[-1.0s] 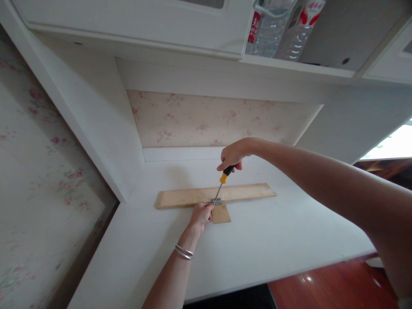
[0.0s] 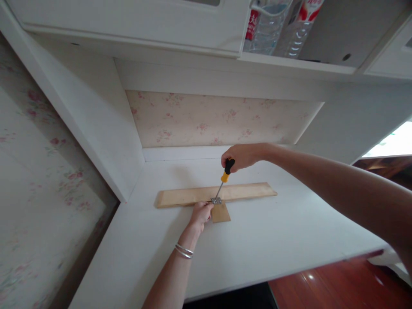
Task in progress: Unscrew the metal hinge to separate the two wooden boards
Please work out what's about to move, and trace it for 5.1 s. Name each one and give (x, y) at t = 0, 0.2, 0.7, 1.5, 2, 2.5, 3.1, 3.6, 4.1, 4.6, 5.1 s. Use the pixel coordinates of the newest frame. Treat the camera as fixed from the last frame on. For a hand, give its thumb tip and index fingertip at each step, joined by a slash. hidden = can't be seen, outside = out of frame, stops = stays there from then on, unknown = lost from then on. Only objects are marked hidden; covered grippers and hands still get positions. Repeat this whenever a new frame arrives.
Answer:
yellow and black screwdriver: (225, 178) (226, 175) (239, 179) (253, 212) (251, 218) (252, 218) (253, 217) (253, 221) (264, 211) (249, 186) (236, 182)
small metal screw: hidden (213, 201) (213, 201) (213, 201) (216, 200) hidden hidden (158, 182) stops
left hand: (214, 205)/(213, 211) (214, 206)/(213, 211) (216, 204)/(214, 211) (220, 210)/(219, 212) (223, 199)/(223, 208) (204, 191)/(203, 198) (161, 182)/(157, 185) (157, 181)/(154, 186) (210, 210)/(207, 209) (219, 203)/(216, 208) (217, 202)/(216, 210)
right hand: (235, 171)/(226, 170) (241, 168)/(229, 169) (252, 177)/(247, 172) (270, 219)/(267, 214) (268, 224)/(264, 219) (270, 226)/(265, 221) (271, 224)/(266, 220) (272, 224)/(267, 220) (281, 220)/(281, 211) (264, 176)/(262, 172) (240, 170)/(241, 166)

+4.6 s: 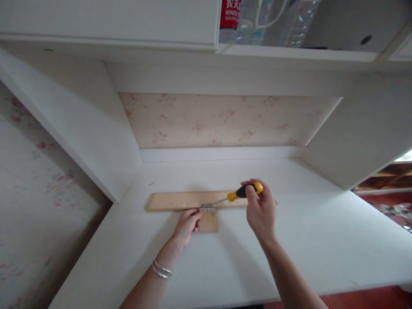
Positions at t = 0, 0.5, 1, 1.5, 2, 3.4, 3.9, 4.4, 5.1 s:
yellow and black screwdriver: (232, 197) (220, 191) (214, 192) (210, 187) (210, 187) (207, 188) stops
right hand: (249, 187)/(250, 181) (224, 179)/(228, 173) (215, 179)/(220, 173) (206, 174)/(218, 172) (202, 172)/(217, 170) (203, 181)/(209, 172) (203, 180)/(213, 176) (203, 181)/(207, 171) (202, 181)/(206, 169)

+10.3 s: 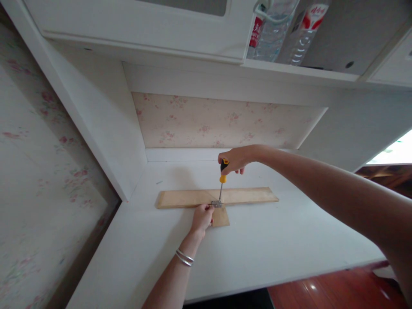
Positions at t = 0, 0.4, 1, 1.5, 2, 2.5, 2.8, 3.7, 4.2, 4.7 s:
yellow and black screwdriver: (223, 179) (224, 177) (226, 177) (224, 178) (223, 178) (229, 175) (243, 178) (263, 209) stops
small metal screw: (220, 201) (220, 200) (220, 200) (220, 201) (219, 200) (220, 199) (220, 199) (224, 199) (209, 189) (193, 178)
left hand: (214, 207)/(215, 211) (214, 207)/(214, 211) (214, 207)/(215, 212) (214, 207)/(215, 213) (214, 207)/(215, 212) (214, 206)/(216, 212) (210, 209)/(210, 212) (224, 199)/(221, 201) (224, 194)/(219, 199) (194, 176)/(190, 183)
right hand: (225, 175)/(221, 167) (224, 172)/(227, 168) (224, 174)/(225, 167) (224, 173)/(222, 167) (224, 176)/(222, 169) (232, 169)/(229, 165) (251, 172)/(250, 170) (278, 215)/(275, 211) stops

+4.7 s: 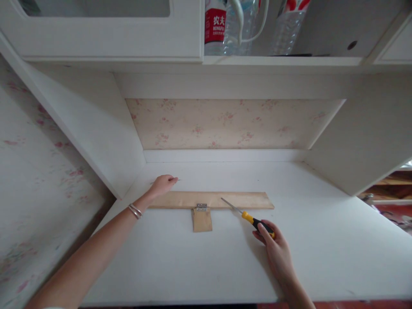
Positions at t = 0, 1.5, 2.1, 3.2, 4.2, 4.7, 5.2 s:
yellow and black screwdriver: (247, 217) (248, 214) (237, 187) (226, 199) (219, 198) (216, 199) (209, 201)
small metal screw: (178, 179) (153, 184) stops
left hand: (178, 178)/(175, 185) (159, 195)/(160, 196) (195, 212)/(196, 213) (197, 209)/(198, 214) (200, 210)/(200, 216) (201, 210)/(201, 214) unknown
right hand: (261, 226)/(262, 221) (259, 222)/(265, 218) (250, 184)/(259, 178) (237, 196)/(246, 185) (221, 202)/(230, 188) (215, 206)/(219, 192) (212, 207)/(214, 195)

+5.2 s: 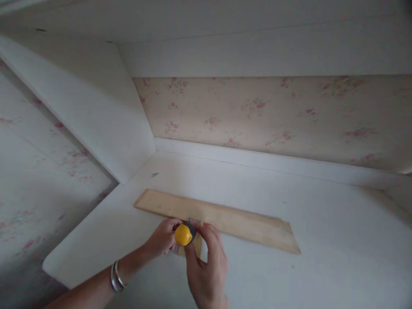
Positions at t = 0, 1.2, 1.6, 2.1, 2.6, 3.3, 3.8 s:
yellow and black screwdriver: (185, 233) (181, 222) (177, 220) stops
right hand: (190, 242)/(194, 227) (176, 207)/(196, 201) (170, 212)/(190, 204) (171, 207)/(192, 201) (169, 209)/(191, 199) (173, 209)/(185, 203) (175, 209)/(186, 204)

